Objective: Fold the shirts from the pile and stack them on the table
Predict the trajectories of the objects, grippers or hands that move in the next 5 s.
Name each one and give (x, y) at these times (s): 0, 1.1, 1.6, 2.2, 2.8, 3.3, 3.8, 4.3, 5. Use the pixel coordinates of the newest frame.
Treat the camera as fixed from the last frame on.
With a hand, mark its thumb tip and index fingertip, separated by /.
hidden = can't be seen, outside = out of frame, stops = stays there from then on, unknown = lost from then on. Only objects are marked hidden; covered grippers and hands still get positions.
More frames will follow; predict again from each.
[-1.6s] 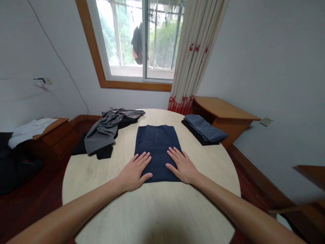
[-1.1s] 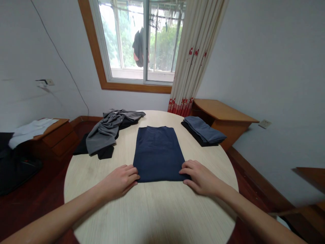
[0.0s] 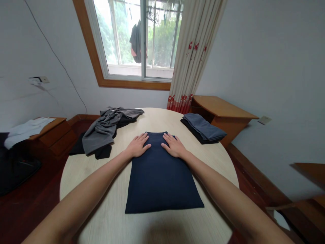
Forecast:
navy blue shirt: (160, 169) (159, 171) (158, 171) (159, 171) (159, 166) (157, 151) (158, 152) (156, 150) (152, 143)
left hand: (150, 145)/(149, 136) (139, 137)/(135, 139) (136, 134)/(133, 136) (152, 146)/(151, 138) (147, 159)/(147, 149) (157, 155)/(157, 146) (134, 154)/(140, 148) (136, 158)/(143, 156) (136, 153)/(131, 138)
right hand: (161, 144)/(162, 136) (172, 139)/(173, 135) (172, 139)/(173, 135) (164, 144)/(165, 137) (180, 151)/(176, 148) (158, 152)/(155, 143) (179, 154)/(173, 140) (177, 153)/(175, 152) (172, 143)/(176, 141)

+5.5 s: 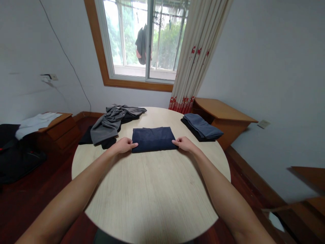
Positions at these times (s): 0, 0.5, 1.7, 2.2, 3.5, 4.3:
left hand: (139, 146)/(129, 149) (137, 157)/(126, 155) (136, 134)/(134, 128) (138, 141)/(137, 139) (145, 139)/(144, 133) (136, 136)/(135, 133)

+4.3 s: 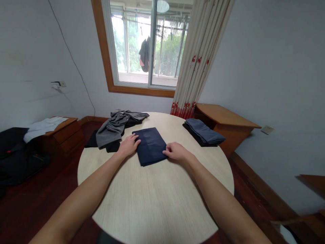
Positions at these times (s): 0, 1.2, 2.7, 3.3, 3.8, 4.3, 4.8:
navy blue shirt: (151, 146) (156, 165) (157, 148) (156, 149) (152, 158) (154, 153) (164, 146)
left hand: (139, 140)/(139, 136) (169, 173)/(169, 161) (154, 152)/(156, 147) (150, 150)/(144, 139) (144, 144)/(142, 143) (148, 143)/(147, 137) (155, 144)/(153, 140)
right hand: (162, 154)/(167, 157) (167, 147)/(167, 142) (167, 144)/(169, 143) (168, 146)/(170, 147) (163, 149)/(170, 156) (163, 144)/(163, 142) (174, 138)/(175, 130)

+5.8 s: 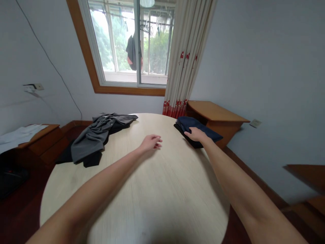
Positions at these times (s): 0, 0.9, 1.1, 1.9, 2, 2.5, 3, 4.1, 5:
gray printed T-shirt: (97, 133) (97, 132) (98, 130) (124, 143) (127, 145) (126, 163) (138, 157) (166, 151) (156, 161)
black shirt: (92, 159) (92, 159) (92, 159) (92, 159) (92, 159) (98, 160) (85, 167) (108, 142) (91, 142)
left hand: (161, 138)/(162, 140) (101, 145)/(102, 142) (97, 137)/(100, 135) (133, 149)/(139, 148) (120, 143)/(126, 137) (108, 143)/(109, 138) (138, 158)/(139, 152) (123, 139)/(123, 135) (139, 151)/(141, 151)
right hand: (183, 134)/(187, 130) (157, 156)/(156, 151) (157, 156)/(155, 151) (145, 159)/(141, 155) (144, 160)/(140, 159) (146, 175)/(146, 170) (146, 156)/(151, 136) (171, 138)/(171, 136) (150, 152)/(148, 150)

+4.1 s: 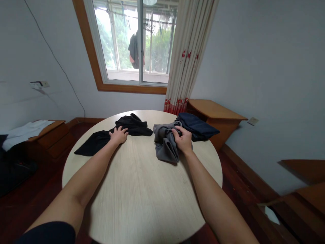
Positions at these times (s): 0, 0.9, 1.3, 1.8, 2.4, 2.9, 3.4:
gray printed T-shirt: (167, 140) (159, 149) (155, 156) (153, 155) (151, 152) (147, 148) (145, 149)
black shirt: (115, 134) (101, 133) stops
left hand: (128, 132)/(127, 129) (144, 140)/(145, 141) (146, 147)/(145, 143) (145, 150)/(143, 134) (128, 143)/(133, 137) (131, 138)/(129, 139) (137, 166)/(132, 146)
right hand: (172, 129)/(172, 128) (154, 140)/(152, 139) (148, 162)/(148, 134) (148, 157)/(144, 142) (167, 159)/(164, 147) (166, 139)/(165, 136) (172, 147)/(165, 142)

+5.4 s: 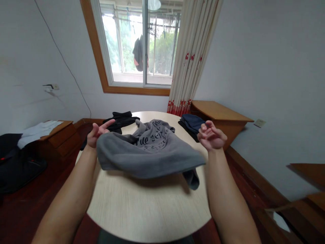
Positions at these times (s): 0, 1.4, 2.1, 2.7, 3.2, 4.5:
gray printed T-shirt: (151, 149) (150, 180) (149, 177) (150, 178) stops
left hand: (104, 123)/(118, 123) (138, 146)/(133, 139) (110, 128)/(109, 127) (130, 144)/(124, 136) (123, 139)/(124, 139) (128, 136)/(129, 133)
right hand: (205, 128)/(200, 126) (170, 145)/(170, 138) (188, 137)/(186, 136) (181, 143)/(183, 138) (189, 138)/(187, 135) (182, 145)/(180, 142)

